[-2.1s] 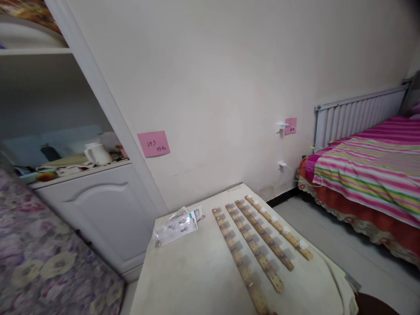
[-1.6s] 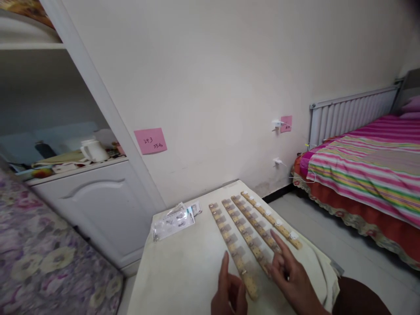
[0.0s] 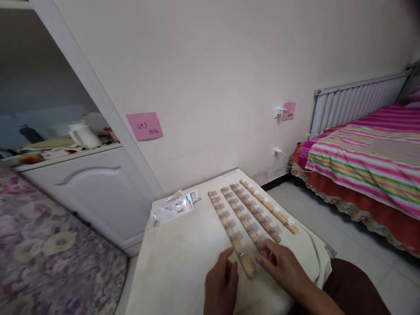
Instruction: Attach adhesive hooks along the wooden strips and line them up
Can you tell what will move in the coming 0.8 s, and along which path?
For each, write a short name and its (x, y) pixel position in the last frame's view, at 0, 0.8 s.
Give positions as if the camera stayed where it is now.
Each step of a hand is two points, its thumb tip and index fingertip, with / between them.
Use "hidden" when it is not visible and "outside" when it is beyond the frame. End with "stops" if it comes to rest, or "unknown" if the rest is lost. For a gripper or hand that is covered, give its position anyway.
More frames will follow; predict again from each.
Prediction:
left hand: (236, 262)/(234, 251) (236, 294)/(241, 294)
right hand: (261, 257)/(260, 252) (252, 276)/(254, 270)

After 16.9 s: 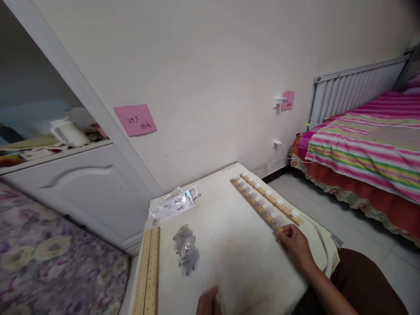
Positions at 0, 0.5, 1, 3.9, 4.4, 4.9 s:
long wooden strip: (257, 205) (250, 207) (237, 228) hidden hidden outside
right hand: (277, 231)/(282, 233) (267, 235)/(268, 236) (258, 270)/(259, 269) unknown

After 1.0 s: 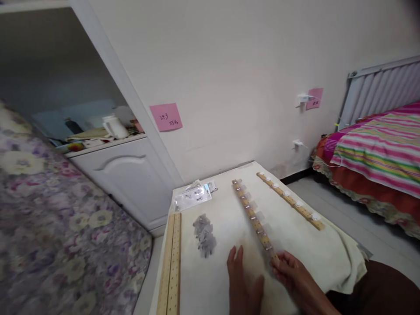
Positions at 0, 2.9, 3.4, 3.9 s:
long wooden strip: (254, 220) hidden hidden (181, 285)
left hand: (254, 277)/(241, 252) (209, 275)/(204, 257) outside/(165, 297) outside/(159, 303)

